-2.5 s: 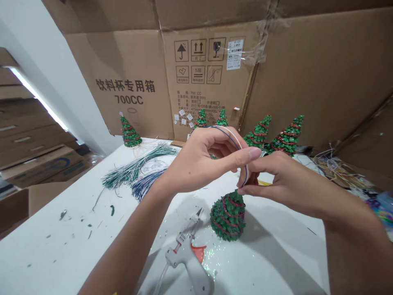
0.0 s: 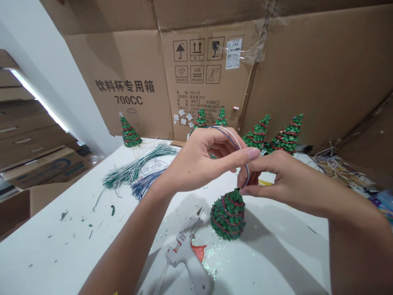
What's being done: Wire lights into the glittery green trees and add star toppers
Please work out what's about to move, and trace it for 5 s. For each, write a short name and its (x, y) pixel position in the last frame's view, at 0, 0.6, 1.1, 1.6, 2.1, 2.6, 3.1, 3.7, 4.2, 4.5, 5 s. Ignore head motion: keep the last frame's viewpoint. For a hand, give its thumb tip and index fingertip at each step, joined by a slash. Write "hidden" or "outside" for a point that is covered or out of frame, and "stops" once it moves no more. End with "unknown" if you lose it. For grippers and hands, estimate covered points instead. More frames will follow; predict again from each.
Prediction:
right hand: (239, 189)/(245, 195) (240, 190)/(246, 196) (241, 186)/(248, 195) (244, 186)/(250, 195) (244, 189)/(250, 196) (249, 186)/(251, 193) (246, 190)/(251, 195) stops

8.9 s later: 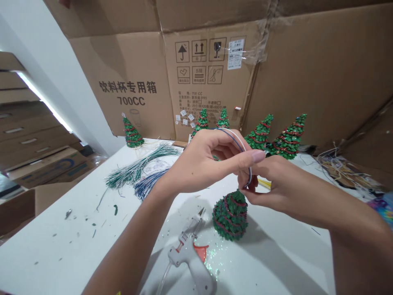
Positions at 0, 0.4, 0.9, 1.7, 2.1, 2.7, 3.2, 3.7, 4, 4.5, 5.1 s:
clear star topper with blue and white wires: (241, 144) (240, 145) (241, 144) (241, 145) (242, 146) (250, 154) (250, 158) (248, 159) (247, 159) stops
left hand: (282, 166)/(254, 172) (285, 166)/(254, 172) (283, 167)/(253, 173) (284, 166)/(254, 173) (285, 170)/(256, 173) (272, 201)/(258, 188) (263, 198)/(255, 191) (260, 199)/(252, 192) (263, 202)/(253, 193) (258, 200)/(252, 191) (257, 198)/(250, 190)
right hand: (250, 191)/(250, 196) (252, 189)/(251, 193) (248, 191)/(248, 195) (247, 190)/(250, 196) (245, 190)/(249, 194) (239, 191)/(250, 197) (238, 194)/(245, 196) stops

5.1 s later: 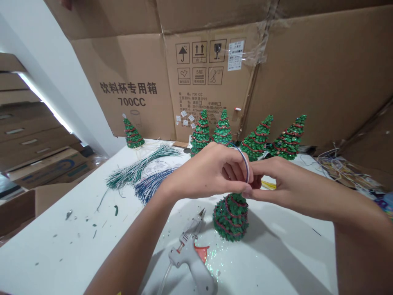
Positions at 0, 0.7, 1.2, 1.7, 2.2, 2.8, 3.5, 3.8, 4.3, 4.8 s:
clear star topper with blue and white wires: (245, 158) (243, 159) (242, 159) (243, 160) (244, 160) (247, 162) (244, 159) (245, 147) (256, 145) (262, 138)
left hand: (258, 197)/(251, 189) (252, 191)/(248, 186) (251, 191)/(246, 186) (253, 192)/(246, 186) (251, 189)/(248, 186) (249, 196)/(248, 192) (246, 198)/(244, 199) (251, 200)/(244, 198) (265, 190)/(242, 191) (268, 191)/(247, 190)
right hand: (240, 195)/(249, 199) (240, 194)/(253, 200) (244, 192)/(253, 201) (244, 189)/(256, 199) (240, 191)/(251, 200) (248, 185)/(256, 195) (239, 162)/(234, 169) (241, 165)/(238, 158) (249, 174)/(255, 165) (254, 158)/(258, 152)

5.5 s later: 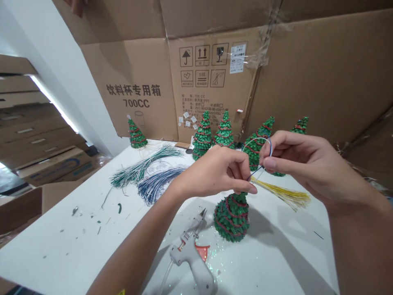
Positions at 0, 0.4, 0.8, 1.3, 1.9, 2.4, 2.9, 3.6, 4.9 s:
clear star topper with blue and white wires: (269, 143) (266, 142) (268, 148) (258, 137) (270, 138) (276, 141) (276, 135) (281, 140) (259, 160)
left hand: (270, 196)/(246, 185) (262, 202)/(244, 188) (260, 203)/(245, 192) (260, 202)/(243, 194) (271, 190)/(254, 188) (257, 199)/(249, 198) (266, 198)/(251, 198) (269, 197)/(253, 197) (258, 193)/(248, 194)
right hand: (258, 162)/(266, 159) (257, 161)/(263, 160) (257, 177)/(267, 168) (259, 156)/(250, 137) (267, 141)/(269, 132) (273, 131)/(274, 125) (271, 131)/(273, 127) (279, 125)/(279, 113) (254, 166)/(252, 160)

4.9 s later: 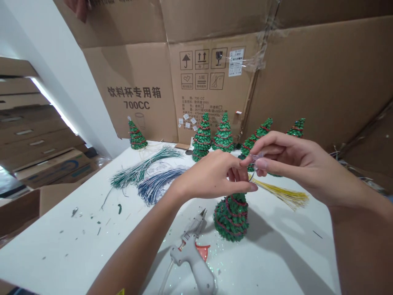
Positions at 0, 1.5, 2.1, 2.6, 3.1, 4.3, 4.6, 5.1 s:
clear star topper with blue and white wires: (257, 160) (251, 181) (249, 183) (249, 182) (248, 182) stops
left hand: (257, 191)/(247, 193) (249, 196)/(243, 194) (249, 196)/(244, 194) (248, 197)/(244, 194) (244, 196)/(244, 195) (248, 197)/(242, 194) (248, 197)/(242, 195) (251, 196)/(241, 193)
right hand: (252, 164)/(251, 159) (250, 190)/(255, 183) (249, 193)/(256, 186) (248, 192)/(256, 186) (242, 192)/(254, 188) (241, 186)/(255, 186) (242, 191)/(255, 187) (241, 192)/(256, 186)

